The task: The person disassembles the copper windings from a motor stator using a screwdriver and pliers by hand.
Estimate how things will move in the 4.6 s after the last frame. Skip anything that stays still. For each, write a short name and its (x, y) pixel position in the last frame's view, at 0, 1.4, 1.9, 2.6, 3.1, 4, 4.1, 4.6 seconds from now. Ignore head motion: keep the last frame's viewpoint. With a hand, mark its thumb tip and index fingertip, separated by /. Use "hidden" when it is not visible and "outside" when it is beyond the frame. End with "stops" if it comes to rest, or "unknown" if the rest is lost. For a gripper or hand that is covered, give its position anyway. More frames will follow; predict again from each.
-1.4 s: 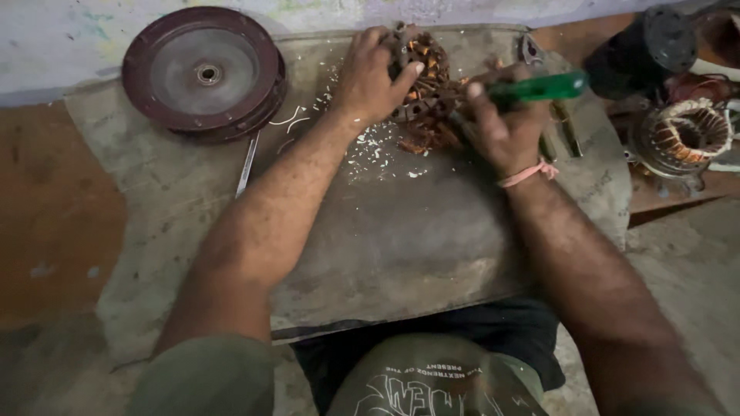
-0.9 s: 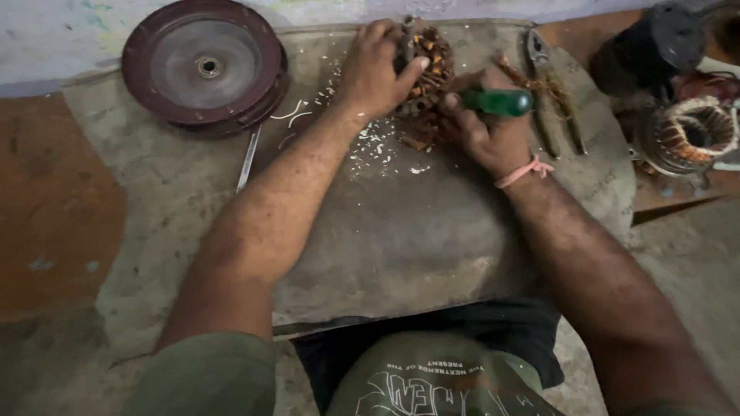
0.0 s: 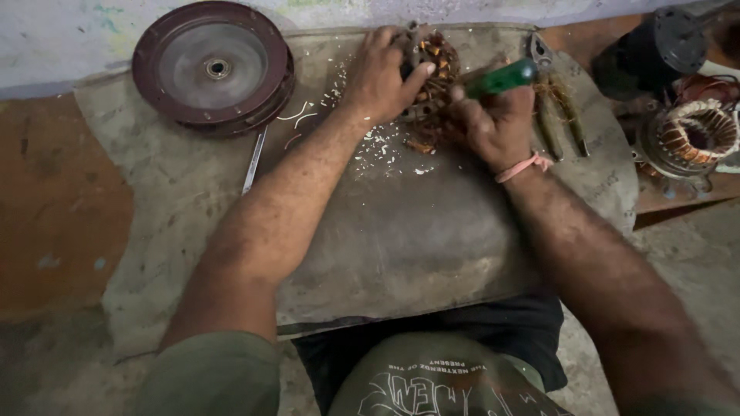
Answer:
green-handled screwdriver: (486, 84) (518, 49) stops
left hand: (429, 69)/(404, 45) (425, 129)/(421, 44) (424, 129)/(414, 41) (422, 127)/(419, 45) (421, 124)/(421, 42) (420, 123)/(418, 47) (420, 124)/(417, 48) (424, 118)/(416, 50)
right hand: (456, 95)/(462, 92) (435, 88)/(434, 74) (442, 81)/(442, 64) (445, 80)/(437, 73) (433, 86)/(430, 80) (443, 82)/(436, 75) (442, 82)/(439, 75) (501, 40)/(492, 47)

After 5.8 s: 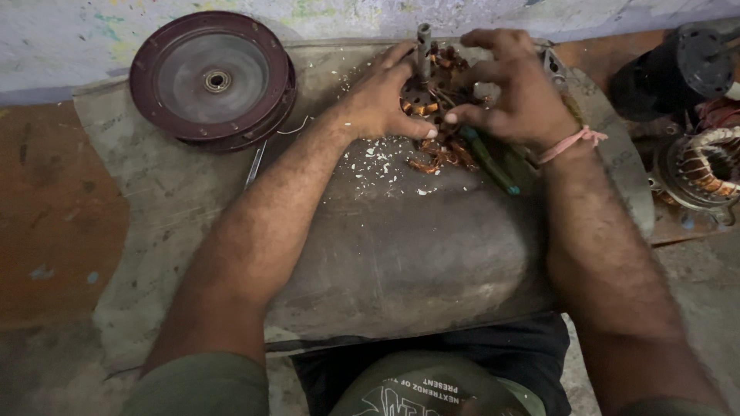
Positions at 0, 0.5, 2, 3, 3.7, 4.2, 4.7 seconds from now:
left hand: (429, 140)/(424, 66) (427, 137)/(424, 64) (428, 139)/(425, 70) (423, 138)/(423, 58) (427, 136)/(425, 69) (428, 125)/(428, 43) (441, 93)/(423, 60)
right hand: (454, 123)/(458, 90) (454, 85)/(458, 73) (495, 69)/(504, 47) (445, 100)/(441, 92) (458, 87)/(451, 80) (461, 82)/(464, 75) (460, 83)/(468, 76)

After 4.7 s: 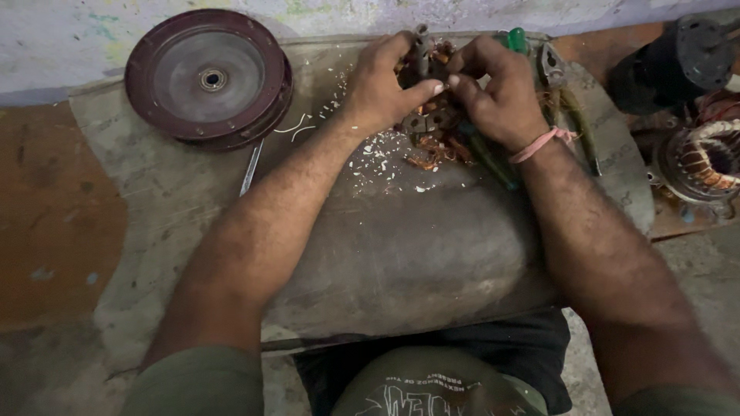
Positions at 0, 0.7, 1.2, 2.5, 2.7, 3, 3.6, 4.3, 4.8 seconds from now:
left hand: (437, 88)/(418, 56) (441, 92)/(440, 53) (431, 93)/(438, 51) (426, 80)/(433, 27) (414, 96)/(434, 33) (430, 113)/(438, 34) (434, 124)/(442, 41) (434, 124)/(441, 44) (408, 94)/(435, 48)
right hand: (455, 78)/(463, 71) (454, 80)/(467, 70) (453, 74)/(469, 65) (451, 94)/(447, 82) (451, 86)/(442, 82) (442, 100)/(439, 86) (447, 105)/(433, 93) (567, 27)/(569, 20) (447, 93)/(451, 71)

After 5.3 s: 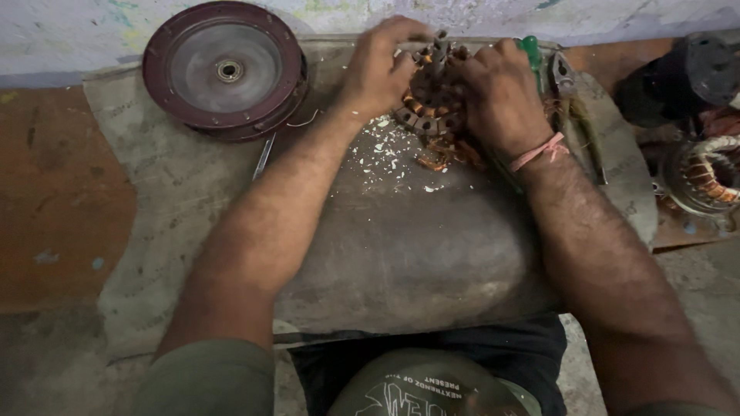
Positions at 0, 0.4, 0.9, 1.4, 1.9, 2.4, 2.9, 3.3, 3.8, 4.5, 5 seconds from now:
stator with shaft and copper windings: (434, 92) (440, 89) (437, 91) (437, 91) (442, 87) (443, 88) (440, 84) (449, 85) (443, 85) stops
left hand: (408, 58)/(424, 43) (420, 99)/(416, 90) (398, 36)/(398, 33) (396, 64)/(388, 4) (452, 139)/(423, 51) (451, 136)/(421, 56) (448, 134)/(423, 57) (453, 135)/(429, 60) (451, 136)/(434, 65) (452, 138)/(430, 58) (450, 137)/(425, 58)
right hand: (475, 86)/(459, 78) (466, 99)/(449, 92) (548, 52)/(541, 43) (517, 70)/(524, 51) (474, 105)/(465, 85) (473, 78)/(470, 72) (460, 81)/(462, 70) (527, 48)/(534, 31) (466, 95)/(467, 81) (471, 86)/(468, 80) (465, 91)/(457, 80)

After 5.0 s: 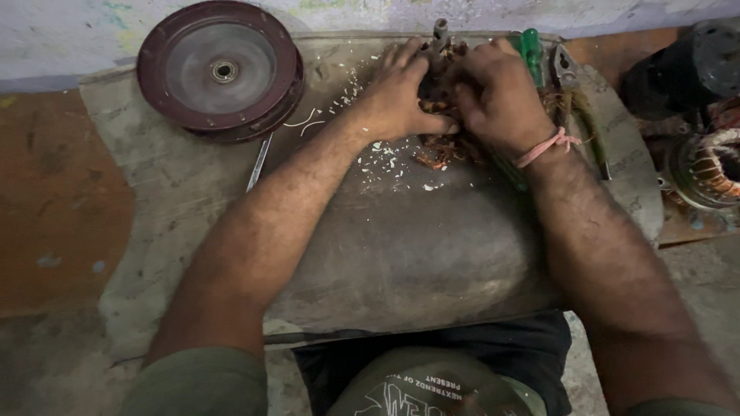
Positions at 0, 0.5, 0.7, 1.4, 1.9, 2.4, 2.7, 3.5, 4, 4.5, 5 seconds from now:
stator with shaft and copper windings: (439, 83) (436, 82) (436, 83) (440, 79) (440, 79) (446, 88) (444, 83) (437, 59) (427, 25) (426, 42) (432, 46)
left hand: (450, 135)/(423, 55) (449, 134)/(423, 56) (446, 135)/(424, 58) (440, 133)/(429, 61) (437, 140)/(425, 66) (446, 137)/(428, 60) (458, 113)/(418, 16) (455, 90)/(459, 63) (414, 47)/outside (424, 32)/(415, 0) (425, 28)/(420, 2)
right hand: (463, 89)/(455, 78) (459, 82)/(456, 70) (459, 88)/(447, 74) (456, 97)/(451, 83) (459, 99)/(448, 92) (585, 29)/(572, 17) (549, 46)/(568, 32) (494, 56)/(502, 50) (467, 69)/(481, 19) (442, 32)/(451, 25) (453, 45)/(462, 41)

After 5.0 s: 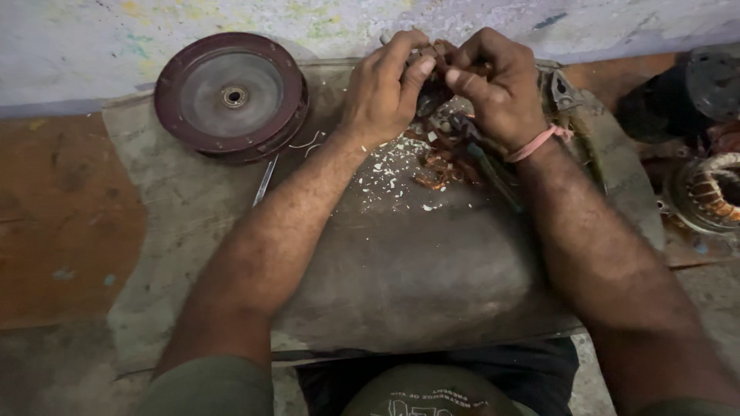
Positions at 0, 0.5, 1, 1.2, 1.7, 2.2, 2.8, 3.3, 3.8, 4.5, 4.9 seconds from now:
left hand: (427, 58)/(423, 34) (421, 51)/(414, 24) (426, 51)/(426, 30) (427, 52)/(432, 28) (435, 72)/(437, 48) (438, 60)/(444, 46) (437, 52)/(432, 16) (443, 56)/(450, 37) (442, 57)/(447, 36) (439, 56)/(444, 47) (435, 53)/(436, 51)
right hand: (453, 74)/(462, 70) (493, 98)/(497, 100) (462, 84)/(476, 56) (454, 83)/(461, 40) (462, 79)/(466, 56) (464, 78)/(473, 46) (452, 60)/(465, 59) (457, 69)/(482, 67) (462, 68)/(482, 61) (468, 87)/(482, 75) (438, 84)/(458, 64)

